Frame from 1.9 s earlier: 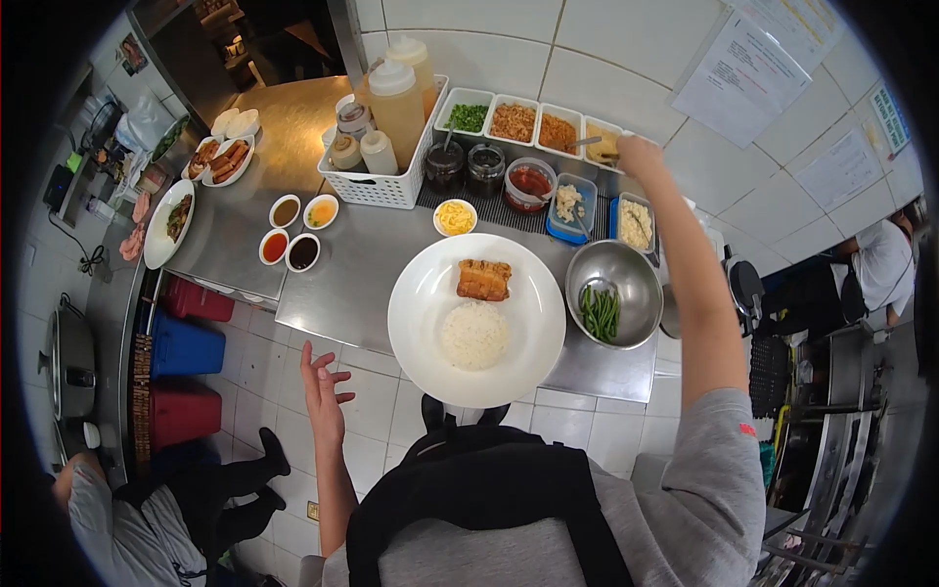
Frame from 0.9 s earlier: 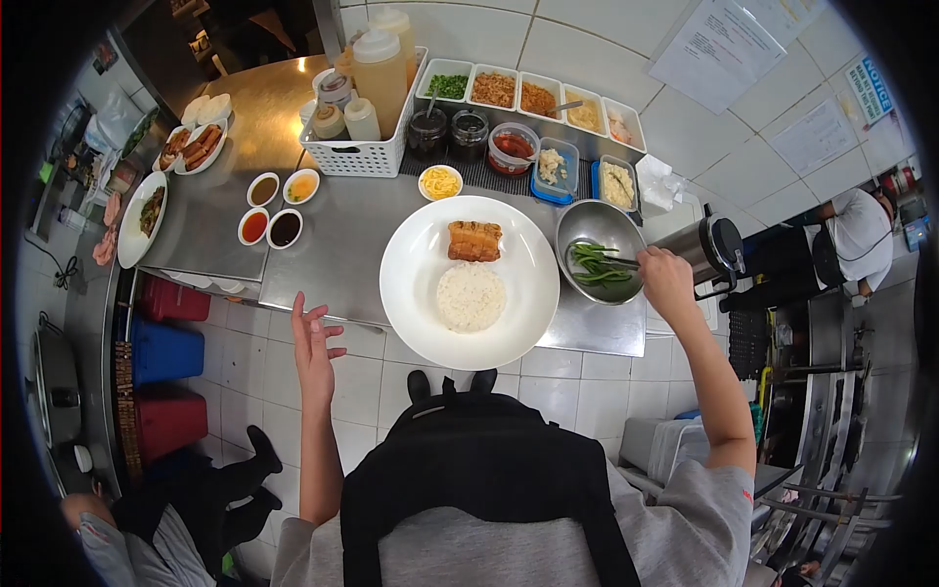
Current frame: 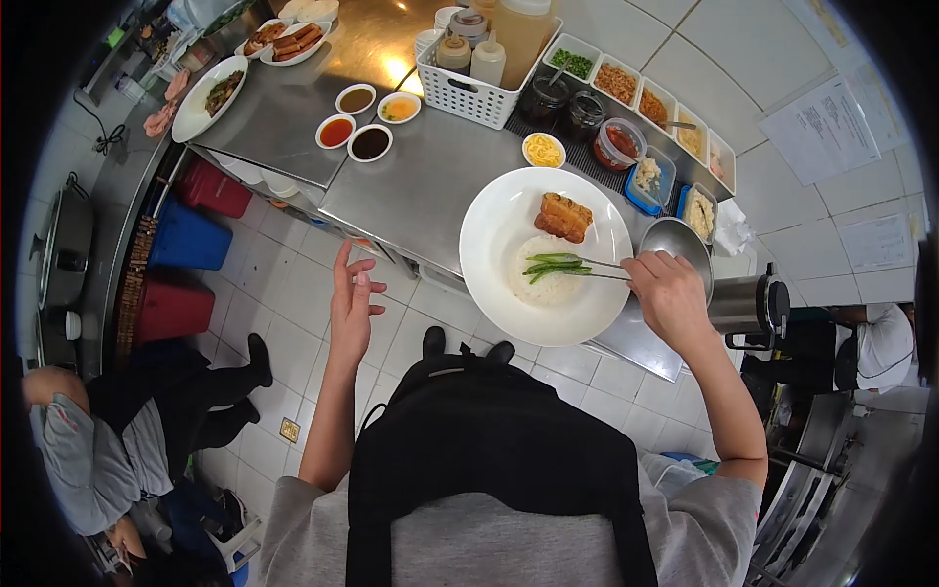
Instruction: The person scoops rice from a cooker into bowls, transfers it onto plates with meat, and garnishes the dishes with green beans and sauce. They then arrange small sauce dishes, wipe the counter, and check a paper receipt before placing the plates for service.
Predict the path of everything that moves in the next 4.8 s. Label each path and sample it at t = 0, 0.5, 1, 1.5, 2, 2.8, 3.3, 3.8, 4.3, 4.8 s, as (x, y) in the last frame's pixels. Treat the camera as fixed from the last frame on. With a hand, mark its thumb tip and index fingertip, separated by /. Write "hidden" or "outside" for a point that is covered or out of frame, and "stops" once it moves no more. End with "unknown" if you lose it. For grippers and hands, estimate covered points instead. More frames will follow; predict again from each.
metal tongs: (602, 270) (596, 263) (612, 263) (609, 251) (739, 208) (690, 139) (690, 139) hidden hidden hidden
small bunch of green beans: (555, 266) (553, 265) (558, 266) (558, 266) (558, 266) (551, 270) (474, 285) (270, 266) (254, 151) (275, 112)
white plate with pork belly and rice: (546, 257) (546, 257) (546, 257) (546, 257) (547, 258) (537, 260) (466, 270) (290, 259) (270, 156) (290, 120)
steel mixing bowl of green beans: (676, 247) (676, 247) (676, 247) (676, 247) (676, 247) (680, 278) (740, 155) stops
left hand: (361, 268)/(349, 242) (370, 267)/(358, 239) (373, 266)/(361, 238) (377, 268)/(363, 241) (463, 276)/(457, 263) (472, 303)/(468, 266) (408, 344)/(395, 304) (245, 337)/(242, 306) (230, 207)/(231, 197) (239, 152)/(246, 145)
right hand: (643, 286)/(634, 273) (639, 274)/(637, 269) (646, 282)/(645, 273) (647, 265)/(645, 253) (753, 235)/(757, 232) (718, 286)/(722, 267) (761, 183)/(755, 184) (672, 121)/(696, 107) (463, 45)/(486, 34) (444, 57)/(478, 56)

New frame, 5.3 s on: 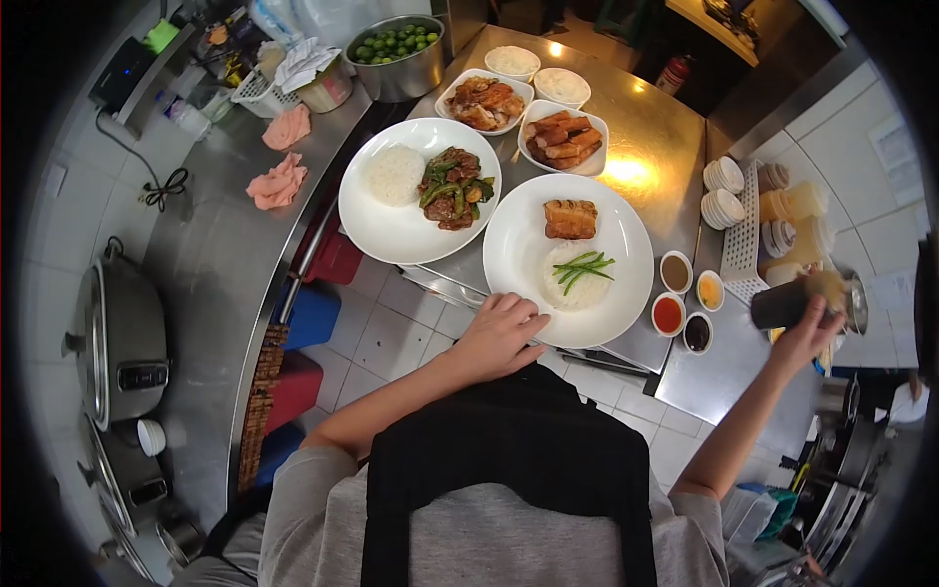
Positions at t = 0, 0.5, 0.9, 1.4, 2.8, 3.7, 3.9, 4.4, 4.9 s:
squeeze bottle of dark sauce: (794, 301) (686, 342) (626, 306) (615, 293) (770, 266) stops
small dish of brown sauce: (675, 271) (675, 271) (675, 271) (675, 271) (675, 271) (675, 271) (672, 267) (676, 179) (685, 174)
left hand: (541, 348)/(545, 319) (552, 346)/(550, 313) (487, 348)/(477, 337) (390, 394)/(384, 395) (387, 340)/(398, 353) (429, 286)/(439, 301) (449, 294)/(459, 306) (433, 322)/(446, 330) (422, 294)/(433, 302)
right hand: (821, 295)/(830, 286) (679, 335)/(717, 312) (610, 324)/(640, 292) (602, 318)/(628, 287) (721, 225)/(724, 214) (676, 296)/(708, 264) (665, 286)/(692, 240) (671, 195)/(685, 156) (697, 340)/(725, 296)

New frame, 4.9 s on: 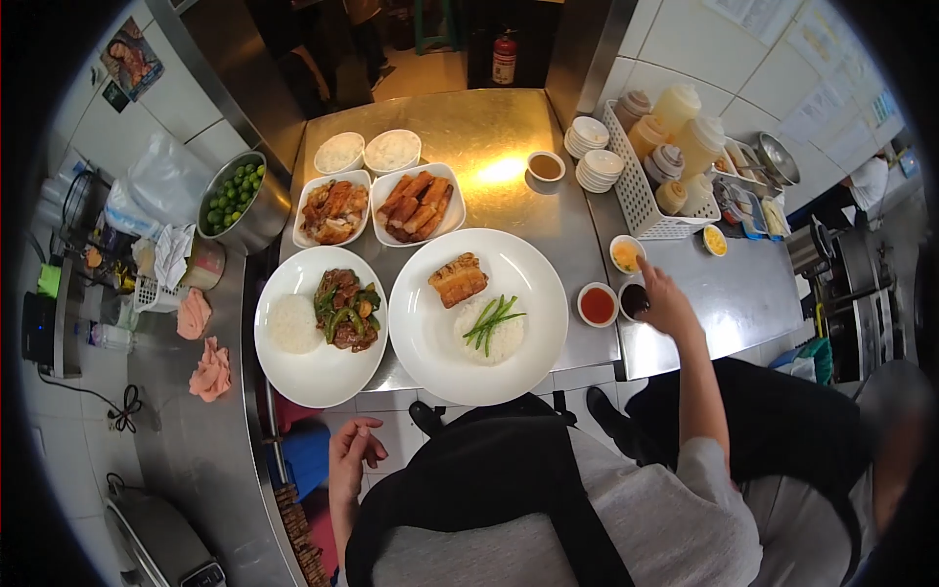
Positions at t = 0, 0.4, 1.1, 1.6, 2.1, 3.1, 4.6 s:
small dish of black sauce: (634, 301) (637, 299) (551, 193) stops
small dish of red sauce: (596, 305) (596, 305) (596, 305) (594, 306) (572, 235) stops
small dish of yellow-orange sauce: (627, 254) (627, 254) (627, 254) (627, 254) (627, 254) (609, 235) hidden
left hand: (365, 426)/(379, 425) (368, 407)/(379, 405) (354, 449)/(363, 444) (355, 430)/(365, 424) (365, 426)/(372, 420) (360, 428)/(366, 421) (235, 488)/(231, 482)
right hand: (637, 310)/(642, 255) (635, 319)/(650, 256) (549, 211)/(556, 160) (599, 333)/(596, 269) (571, 256)/(580, 196) (599, 249)/(623, 227) unknown

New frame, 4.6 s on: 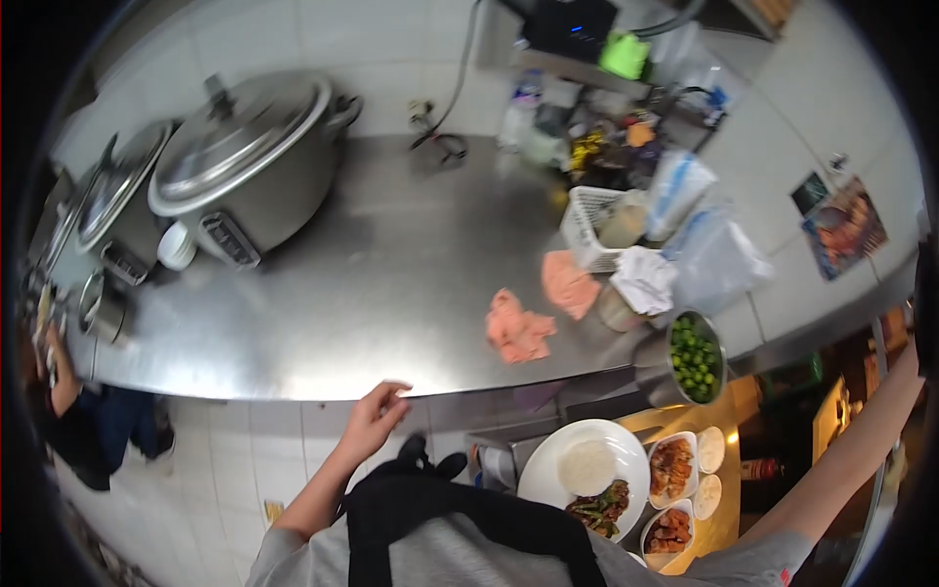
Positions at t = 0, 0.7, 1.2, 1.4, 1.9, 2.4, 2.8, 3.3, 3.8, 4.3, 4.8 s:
left hand: (406, 405)/(409, 392) (419, 342)/(429, 318) (412, 352)/(422, 312) stops

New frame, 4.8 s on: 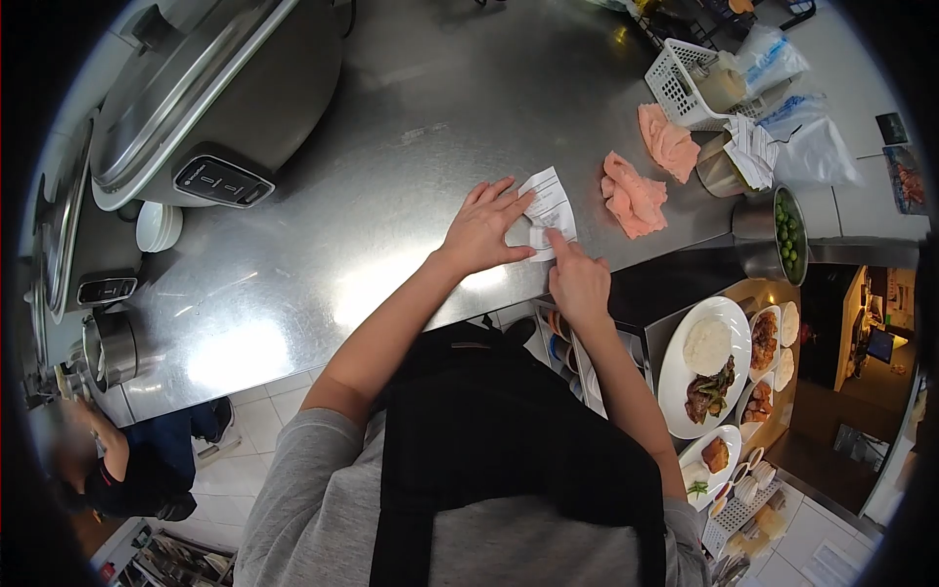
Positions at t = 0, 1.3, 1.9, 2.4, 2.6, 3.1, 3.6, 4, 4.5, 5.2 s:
right hand: (556, 268)/(551, 235) (569, 274)/(561, 235) (545, 294)/(541, 259) (551, 291)/(548, 272) (552, 292)/(549, 271) (546, 294)/(542, 259) (557, 291)/(549, 258) (554, 288)/(559, 268) (546, 290)/(541, 259) (566, 285)/(564, 248)

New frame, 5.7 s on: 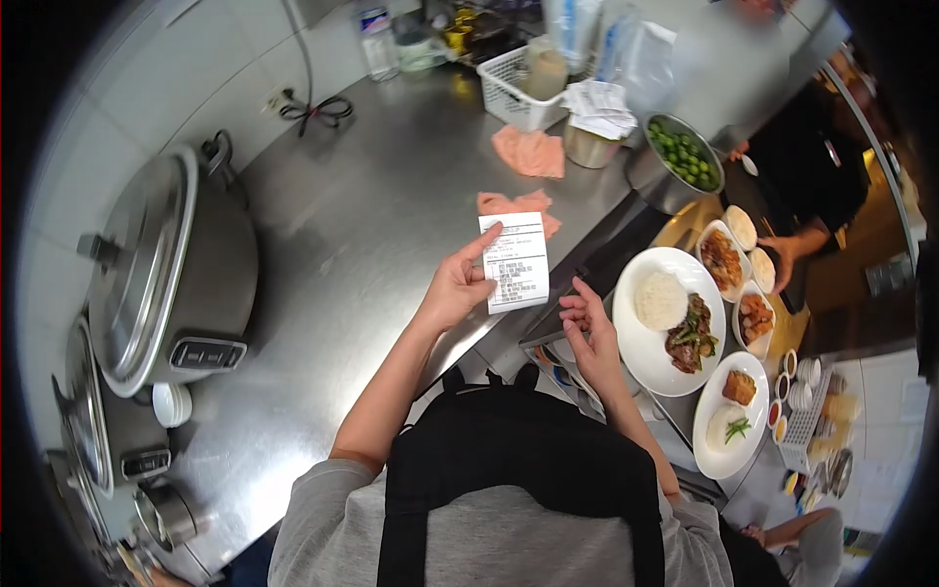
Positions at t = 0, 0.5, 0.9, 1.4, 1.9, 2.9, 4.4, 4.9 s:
paper order receipt: (515, 261) (642, 271) (677, 257) (681, 232) hidden hidden hidden hidden
left hand: (493, 287)/(501, 230) (618, 288)/(630, 217) (657, 269)/(637, 180) (660, 249)/(640, 162) (548, 266)/(549, 248) (545, 269)/(546, 257) (600, 472)/(600, 461) (527, 487)/(518, 480)
right hand: (567, 323)/(577, 281) (653, 318)/(677, 275) (684, 304)/(696, 260) (687, 277)/(696, 240) unknown

